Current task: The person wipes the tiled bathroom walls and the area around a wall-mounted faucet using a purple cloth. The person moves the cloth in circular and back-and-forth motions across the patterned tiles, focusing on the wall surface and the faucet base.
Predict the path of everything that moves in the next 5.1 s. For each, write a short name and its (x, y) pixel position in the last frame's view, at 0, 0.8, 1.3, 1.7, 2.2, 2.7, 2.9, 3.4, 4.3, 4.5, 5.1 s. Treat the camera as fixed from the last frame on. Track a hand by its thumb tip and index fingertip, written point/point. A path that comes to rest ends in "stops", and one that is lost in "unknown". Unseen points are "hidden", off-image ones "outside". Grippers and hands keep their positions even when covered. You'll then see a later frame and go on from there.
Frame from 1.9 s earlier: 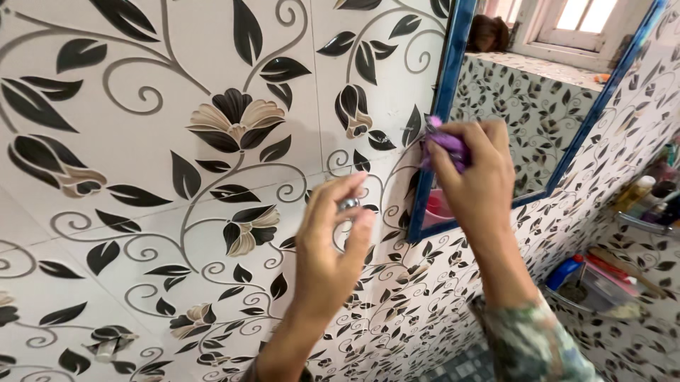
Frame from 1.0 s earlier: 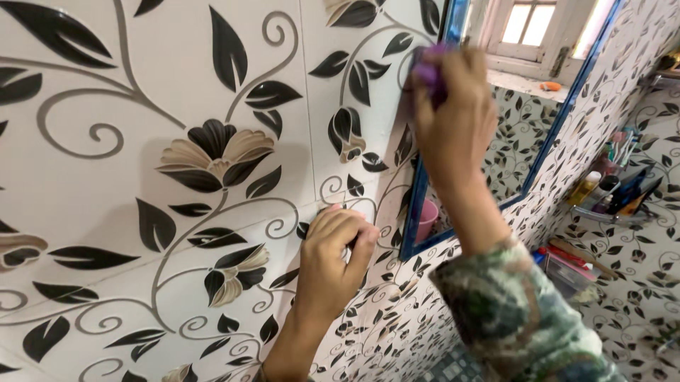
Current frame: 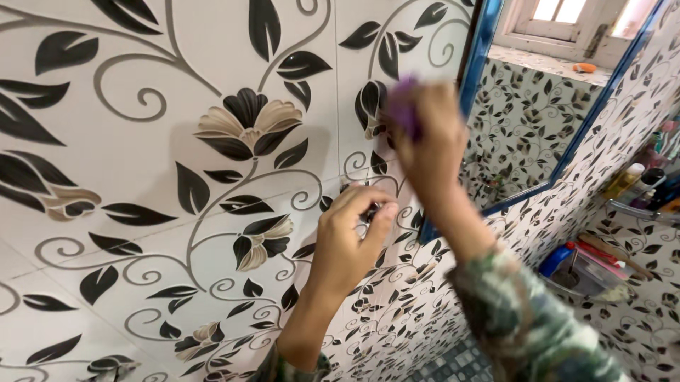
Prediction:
purple cloth: (405, 106) (395, 166) (379, 170) (378, 161) (368, 152) (376, 181) (357, 162) (352, 157) (380, 155) (378, 184) (374, 262)
left hand: (389, 208)/(387, 205) (307, 262)/(312, 250) (330, 241)/(327, 214) (363, 236)/(359, 203) (375, 238)/(371, 223) (370, 245)/(371, 228) (371, 247)/(369, 224) (374, 249)/(371, 222) (375, 248)/(375, 220) (375, 243)/(374, 216) (374, 243)/(380, 218)
right hand: (406, 107)/(398, 110) (376, 163)/(383, 158) (365, 182)/(368, 170) (362, 181)/(366, 169) (357, 176)/(359, 164) (362, 205)/(361, 192) (357, 194)/(351, 179) (354, 189)/(343, 180) (359, 173)/(363, 167) (360, 243)/(365, 232) (364, 246)/(372, 238)

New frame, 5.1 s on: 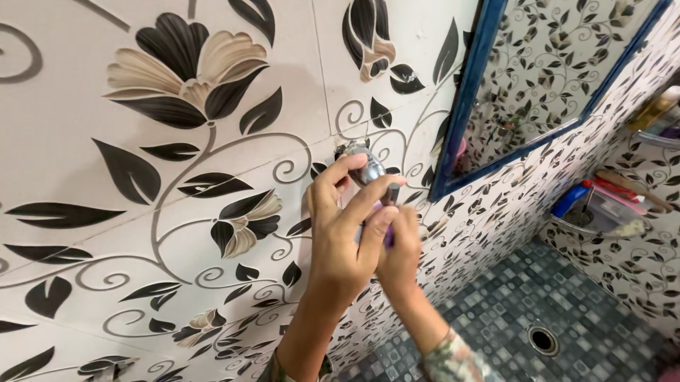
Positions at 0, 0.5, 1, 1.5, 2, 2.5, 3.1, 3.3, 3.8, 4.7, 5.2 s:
purple cloth: (386, 227) (423, 148) (420, 179) (429, 170) (437, 144) (396, 207) (367, 222) (360, 237) (353, 219) (329, 210) (362, 121)
left hand: (388, 210)/(395, 181) (393, 212)/(396, 184) (393, 214)/(396, 185) (397, 218)/(398, 186) (393, 226)/(398, 199) (356, 230)/(364, 196) (290, 271)/(294, 246) (283, 276)/(286, 253) (281, 283)/(280, 262) (256, 303)/(259, 283) (272, 292)/(279, 271)
right hand: (374, 210)/(382, 201) (395, 158)/(419, 131) (413, 181)/(422, 161) (424, 173)/(430, 153) (436, 137)/(441, 123) (390, 206)/(391, 190) (360, 219)/(364, 203) (356, 232)/(357, 221) (345, 218)/(347, 203) (322, 214)/(323, 189) (350, 154)/(352, 135)

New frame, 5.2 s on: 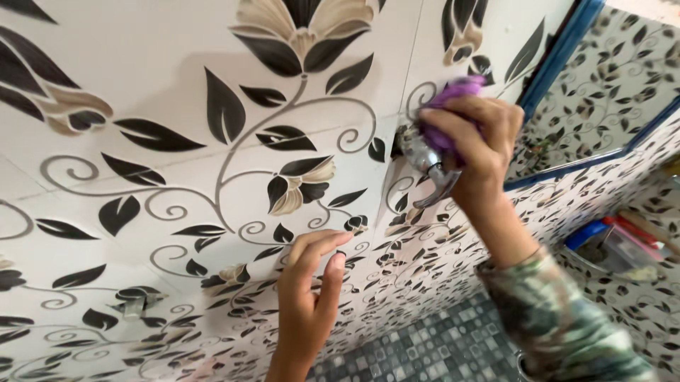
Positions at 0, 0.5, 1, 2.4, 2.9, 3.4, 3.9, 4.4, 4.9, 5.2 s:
purple cloth: (448, 111) (478, 46) outside outside outside (496, 68) (508, 46) (492, 120) (480, 136) (419, 197)
left hand: (338, 256)/(346, 238) (358, 253)/(366, 234) (397, 237)/(406, 217) (479, 123)/(495, 90) (474, 138)/(491, 104) (401, 175)/(413, 143) (374, 240)/(379, 214) (366, 270)/(372, 246) (348, 274)/(353, 254) (355, 271)/(360, 252)
right hand: (426, 142)/(435, 123) (452, 80)/(438, 76) outside outside outside (480, 87)/(484, 64) (494, 78)/(501, 43) (473, 146)/(499, 109) (460, 168)/(471, 133) (410, 220)/(412, 181)

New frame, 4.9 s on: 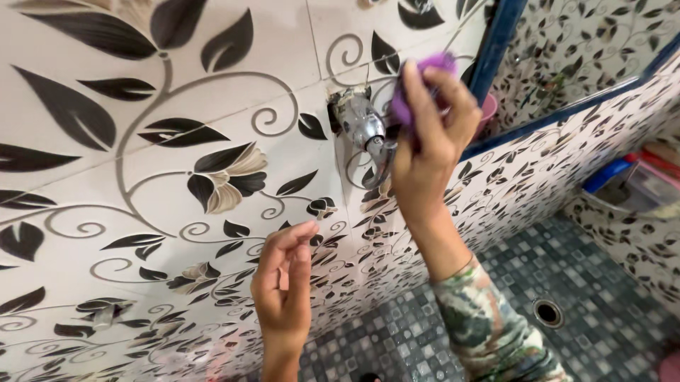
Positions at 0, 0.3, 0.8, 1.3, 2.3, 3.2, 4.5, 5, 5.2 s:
purple cloth: (421, 89) (372, 163) (369, 163) (382, 205) (385, 188) (451, 161) (457, 164) (480, 121) (475, 150)
left hand: (303, 249)/(309, 228) (313, 245)/(318, 225) (335, 235)/(337, 209) (385, 202)/(366, 169) (388, 178)/(378, 183) (449, 161)/(450, 151) (461, 159)/(459, 150) (479, 115)/(480, 101) (475, 144)/(479, 127)
right hand: (409, 127)/(408, 87) (367, 188)/(361, 147) (372, 181)/(372, 148) (392, 201)/(396, 183) (488, 236)/(478, 224) (553, 257)/(543, 244) (465, 138)/(530, 103) (472, 135)/(545, 103) (473, 142)/(541, 102)

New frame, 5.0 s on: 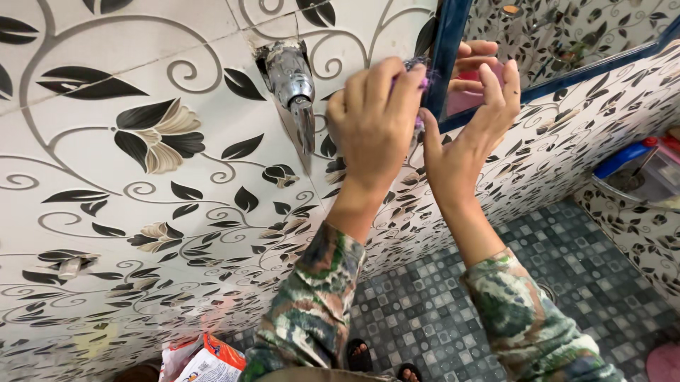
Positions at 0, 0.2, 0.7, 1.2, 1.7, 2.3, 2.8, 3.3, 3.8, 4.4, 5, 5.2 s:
purple cloth: (414, 93) (414, 125) (410, 149) (405, 151) (408, 136) (403, 148) (403, 141) (369, 167) (365, 168) (365, 164) (341, 170) (349, 170)
left hand: (414, 87)/(413, 71) (416, 120)/(418, 101) (414, 137)/(413, 131) (409, 140)/(409, 133) (415, 135)/(409, 138) (411, 136)/(404, 141) (411, 132)/(409, 134) (378, 166)/(367, 153) (341, 181)/(343, 159) (323, 181)/(333, 166) (293, 186)/(300, 174) (282, 187)/(290, 176)
right hand: (422, 110)/(489, 77) (423, 118)/(487, 75) (477, 216)/(510, 188) (506, 238)/(533, 213) (505, 235)/(533, 211) (514, 241)/(539, 217) (504, 243)/(517, 218) (386, 169)/(382, 149) (363, 153)/(384, 140) (367, 151)/(384, 139) (332, 170)/(348, 147) (338, 174)/(348, 155)

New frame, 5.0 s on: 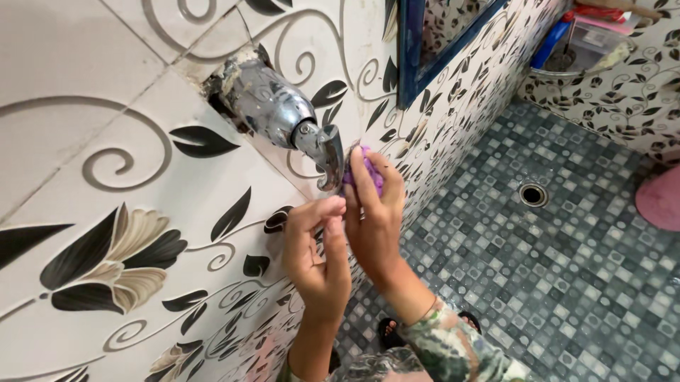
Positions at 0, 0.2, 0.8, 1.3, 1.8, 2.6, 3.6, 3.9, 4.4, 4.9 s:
purple cloth: (364, 172) (369, 166) (375, 159) (353, 194) (312, 241) (389, 157) (346, 233) (371, 212) (394, 176) (371, 178)
left hand: (332, 221)/(331, 202) (317, 228)/(319, 211) (319, 239)/(318, 221) (319, 243)/(319, 225) (284, 263)/(282, 244) (295, 276)/(293, 254) (309, 267)/(313, 249) (320, 261)/(321, 242) (322, 256)/(325, 237) (303, 266)/(306, 248)
right hand: (353, 177)/(361, 142) (357, 177)/(361, 151) (364, 149)/(365, 146) (357, 151)/(355, 148) (310, 223)/(312, 226) (403, 122)/(405, 128) (349, 214)/(352, 211) (377, 181)/(378, 184) (413, 141)/(415, 137) (373, 169)/(381, 148)

